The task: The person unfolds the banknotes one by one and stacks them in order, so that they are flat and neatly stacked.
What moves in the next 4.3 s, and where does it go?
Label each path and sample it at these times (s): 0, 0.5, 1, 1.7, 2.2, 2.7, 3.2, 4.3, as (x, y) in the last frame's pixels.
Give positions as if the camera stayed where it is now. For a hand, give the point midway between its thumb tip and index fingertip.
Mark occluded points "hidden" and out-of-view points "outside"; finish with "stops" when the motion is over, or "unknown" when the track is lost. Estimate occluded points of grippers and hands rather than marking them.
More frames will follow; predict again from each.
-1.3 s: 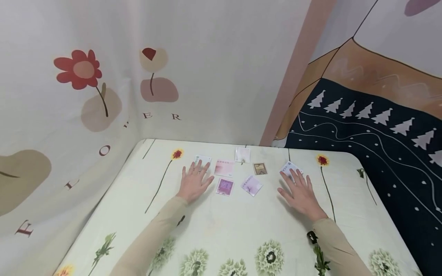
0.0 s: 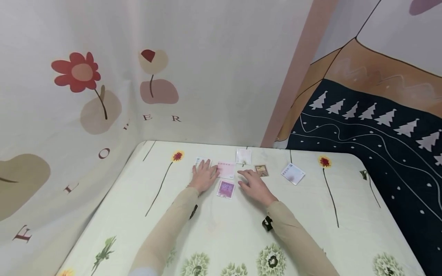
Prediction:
pink 100-yuan banknote: (226, 170) (227, 171) (227, 173) (226, 173) (226, 174) (232, 172) (244, 178) (256, 185)
right hand: (232, 177) (227, 174) (226, 175) (224, 176) (228, 174) (236, 172) (248, 178) (253, 184)

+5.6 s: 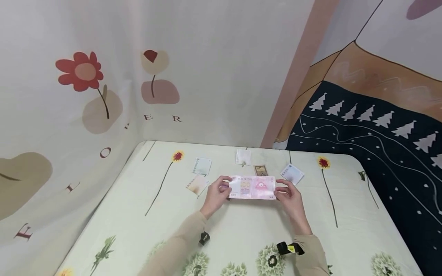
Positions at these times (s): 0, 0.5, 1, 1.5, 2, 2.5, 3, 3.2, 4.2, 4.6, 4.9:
pink 100-yuan banknote: (252, 188) (252, 194) (244, 203) (239, 214) (238, 214) (239, 215) (237, 215) (236, 216) (231, 212) stops
left hand: (225, 185) (223, 193) (215, 202) (212, 213) (211, 213) (210, 213) (211, 213) (211, 213) (204, 194) (196, 180) (192, 173)
right hand: (270, 188) (268, 193) (257, 205) (250, 215) (248, 216) (247, 217) (247, 217) (246, 217) (228, 206) (222, 197) (218, 189)

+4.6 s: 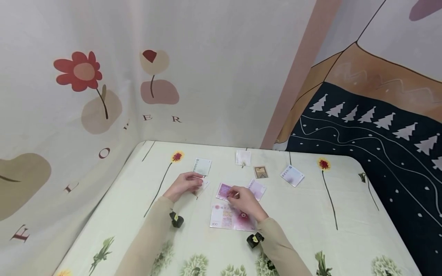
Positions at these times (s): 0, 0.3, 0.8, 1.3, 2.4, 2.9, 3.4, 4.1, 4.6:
green 50-yuan banknote: (202, 166) (202, 166) (202, 166) (207, 165) (209, 166) (219, 171) (228, 181) (233, 193) (237, 195)
left hand: (195, 181) (191, 174) (187, 163) (193, 163) (196, 162) (207, 166) (217, 175) (224, 184) (227, 187)
right hand: (221, 198) (218, 190) (213, 181) (206, 172) (210, 174) (223, 171) (231, 177) (237, 187) (240, 190)

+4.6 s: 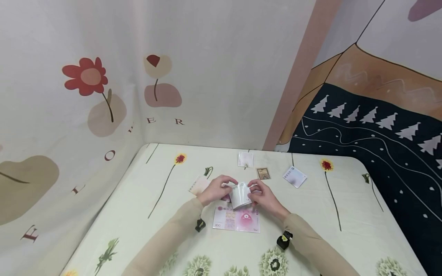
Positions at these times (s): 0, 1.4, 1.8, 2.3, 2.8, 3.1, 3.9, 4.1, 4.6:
green 50-yuan banknote: (240, 195) (243, 192) (245, 193) (244, 193) (241, 195) (240, 196) (241, 199) (241, 200) (239, 207)
left hand: (229, 188) (236, 188) (238, 187) (234, 187) (226, 188) (221, 189) (216, 197) (216, 198) (214, 204)
right hand: (243, 191) (240, 190) (242, 190) (245, 191) (250, 195) (252, 196) (255, 199) (255, 199) (253, 206)

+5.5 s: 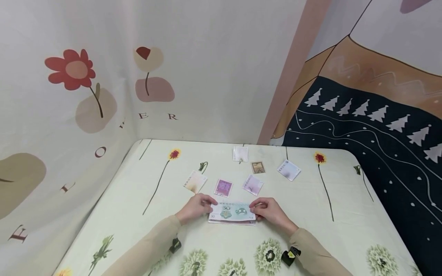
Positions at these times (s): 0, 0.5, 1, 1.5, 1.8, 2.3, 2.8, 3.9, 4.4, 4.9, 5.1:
green 50-yuan banknote: (233, 212) (233, 211) (233, 211) (235, 212) (234, 212) (235, 212) (235, 213) (223, 209) stops
left hand: (208, 208) (208, 209) (209, 209) (209, 209) (209, 209) (209, 209) (208, 206) (185, 186) stops
right hand: (246, 210) (244, 210) (244, 211) (244, 211) (244, 211) (244, 210) (246, 206) (218, 195) (206, 185) (196, 178) (196, 178)

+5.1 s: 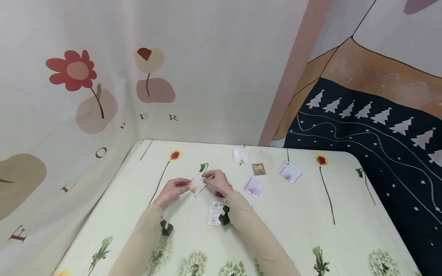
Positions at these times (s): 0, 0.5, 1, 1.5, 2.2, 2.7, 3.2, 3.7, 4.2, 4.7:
light orange-brown banknote: (197, 185) (198, 184) (197, 184) (198, 183) (202, 181) (210, 180) (219, 182) (226, 183) (229, 185) (230, 187)
left hand: (183, 185) (183, 184) (183, 182) (185, 183) (190, 181) (197, 180) (206, 181) (216, 183) (223, 184) (220, 181)
right hand: (196, 180) (200, 181) (200, 181) (201, 181) (202, 179) (212, 176) (222, 177) (226, 178) stops

